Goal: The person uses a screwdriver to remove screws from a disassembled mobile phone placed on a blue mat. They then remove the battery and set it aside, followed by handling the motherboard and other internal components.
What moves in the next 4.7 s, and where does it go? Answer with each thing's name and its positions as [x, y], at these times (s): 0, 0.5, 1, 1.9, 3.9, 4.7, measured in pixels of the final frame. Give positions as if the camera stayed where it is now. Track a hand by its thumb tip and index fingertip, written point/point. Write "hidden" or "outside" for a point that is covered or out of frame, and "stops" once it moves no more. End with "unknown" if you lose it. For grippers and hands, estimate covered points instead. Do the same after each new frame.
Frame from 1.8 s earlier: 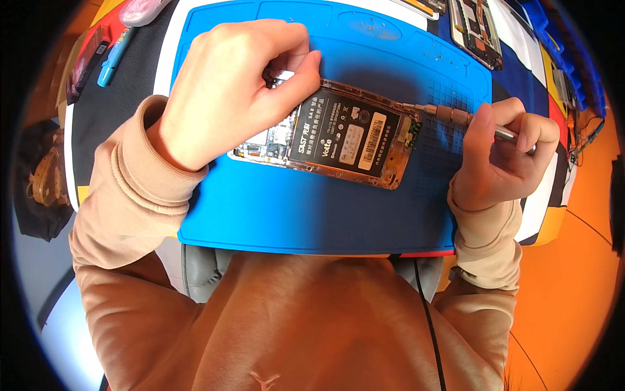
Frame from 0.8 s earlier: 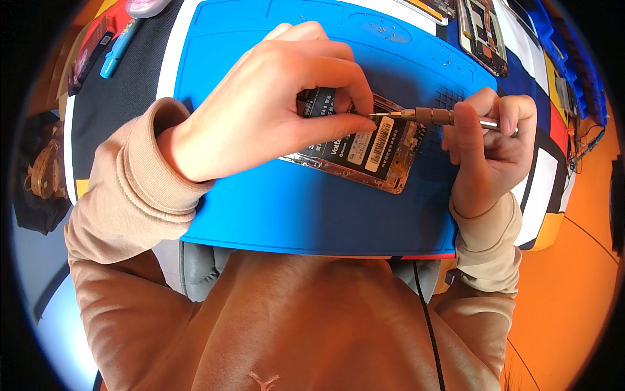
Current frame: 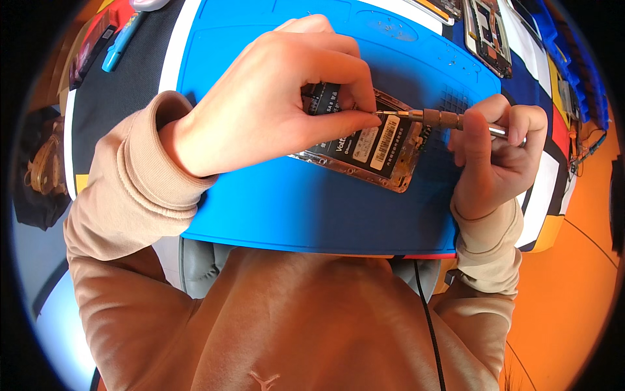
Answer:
metal precision screwdriver: [456, 121] [467, 124] [474, 124] [476, 122] [465, 103] [464, 102]
left hand: [348, 120]/[353, 112] [352, 101]/[373, 63] [325, 76]/[346, 61] [358, 149]/[388, 92] unknown
right hand: [446, 119]/[504, 130] [465, 109]/[515, 128] [476, 103]/[519, 127] [481, 103]/[522, 127] [478, 83]/[495, 90] [477, 86]/[491, 87]

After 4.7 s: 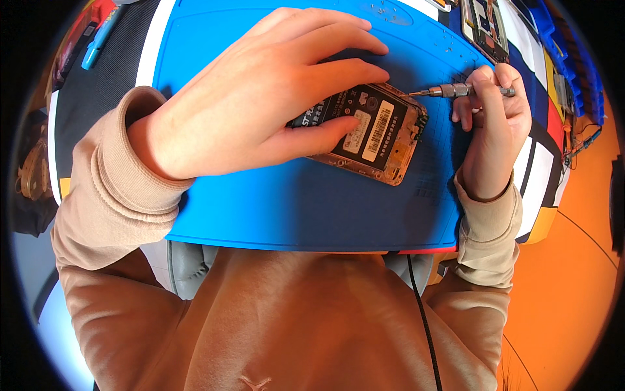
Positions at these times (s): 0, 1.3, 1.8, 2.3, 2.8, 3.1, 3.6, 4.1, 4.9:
metal precision screwdriver: [462, 90] [480, 96] [479, 75] [478, 64] [471, 56] [469, 52] [501, 96] [478, 104] [436, 89]
left hand: [321, 109]/[375, 78] [327, 116]/[382, 86] [333, 118]/[384, 96] [326, 119]/[377, 95] [319, 113]/[369, 91] [321, 113]/[371, 91] [319, 113]/[374, 91] [331, 118]/[376, 86] [328, 133]/[339, 115]
right hand: [477, 74]/[491, 76] [453, 70]/[506, 89] [465, 54]/[500, 71] [461, 57]/[487, 56] [448, 36]/[487, 23] [455, 50]/[479, 32] [498, 68]/[510, 69] [471, 64]/[486, 65] [445, 64]/[455, 61]

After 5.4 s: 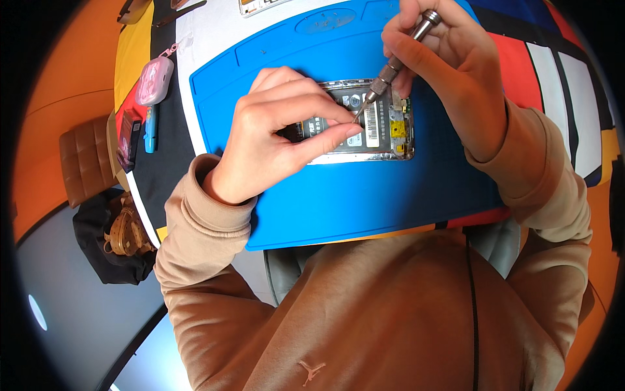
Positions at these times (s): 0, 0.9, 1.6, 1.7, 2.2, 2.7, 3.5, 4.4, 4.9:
metal precision screwdriver: [394, 65] [404, 85] [405, 81] [406, 86] [401, 103] [445, 88] stops
left hand: [348, 135]/[344, 125] [345, 131]/[341, 121] [350, 139]/[342, 124] [349, 139]/[341, 124] [347, 136]/[341, 124] [341, 135]/[348, 72] [341, 132]/[364, 111] [341, 149]/[377, 130] [338, 147]/[373, 128]
right hand: [389, 41]/[403, 25] [387, 87]/[406, 60] [400, 70]/[420, 50] [404, 83]/[426, 63] [407, 120]/[441, 97] [432, 71]/[451, 78] [458, 64]/[464, 45] [460, 56]/[466, 40] [465, 58]/[476, 41]

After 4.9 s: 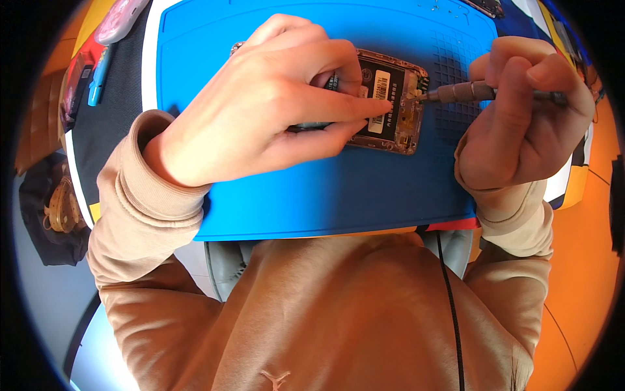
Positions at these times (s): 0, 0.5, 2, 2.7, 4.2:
metal precision screwdriver: [483, 91] [483, 91] [482, 91] [477, 63] [486, 47]
left hand: [325, 124]/[375, 110] [329, 120]/[378, 108] [330, 121]/[375, 109] [331, 117]/[379, 108] [324, 140]/[376, 115]
right hand: [515, 72]/[533, 63] [516, 67]/[534, 59] [467, 79]/[492, 52] [444, 19]/[489, 18] [451, 36]/[485, 19]

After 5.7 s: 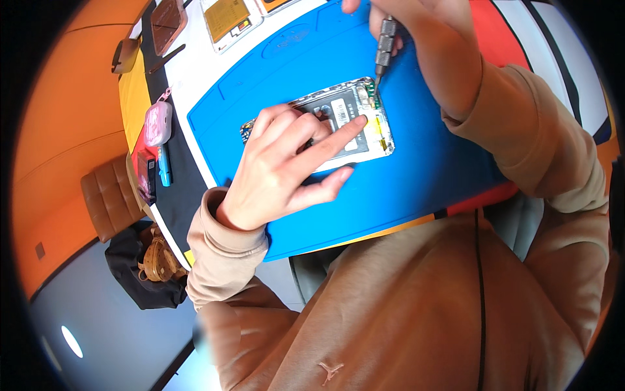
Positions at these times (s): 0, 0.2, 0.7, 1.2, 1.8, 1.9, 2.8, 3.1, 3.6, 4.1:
metal precision screwdriver: [388, 34] [385, 33] [382, 34] [382, 33] [386, 32] [383, 35] [369, 32] [361, 36] [365, 53] [358, 61]
left hand: [335, 165]/[352, 122] [260, 100]/[262, 79] [236, 95]/[236, 85] [242, 88]/[237, 83] [250, 94]/[251, 91] [264, 102]/[264, 98] [263, 92]/[260, 87] [278, 109]/[275, 101] [303, 129]/[303, 115] [262, 104]/[257, 79]
right hand: outside [378, 4]/outside [366, 17]/outside [371, 12]/outside [368, 11]/outside [370, 16]/outside [358, 9]/outside [353, 14]/[364, 1] [373, 39]/[371, 23] [372, 50]/[369, 38]

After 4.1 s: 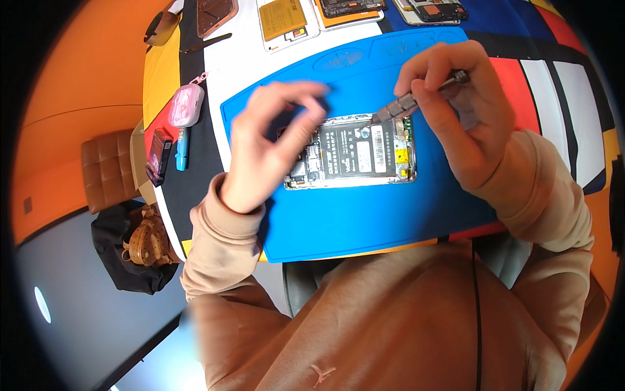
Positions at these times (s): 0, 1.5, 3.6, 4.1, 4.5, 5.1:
metal precision screwdriver: [412, 100] [462, 69] [456, 75] [461, 75] [460, 77] [483, 60]
left hand: [304, 112]/[305, 87] [403, 47]/[413, 63] unknown
right hand: [424, 93]/[427, 84] [404, 65]/[398, 43] [403, 59]/[394, 45] [403, 58]/[399, 45] [404, 61]/[399, 47] [421, 37]/[418, 24]

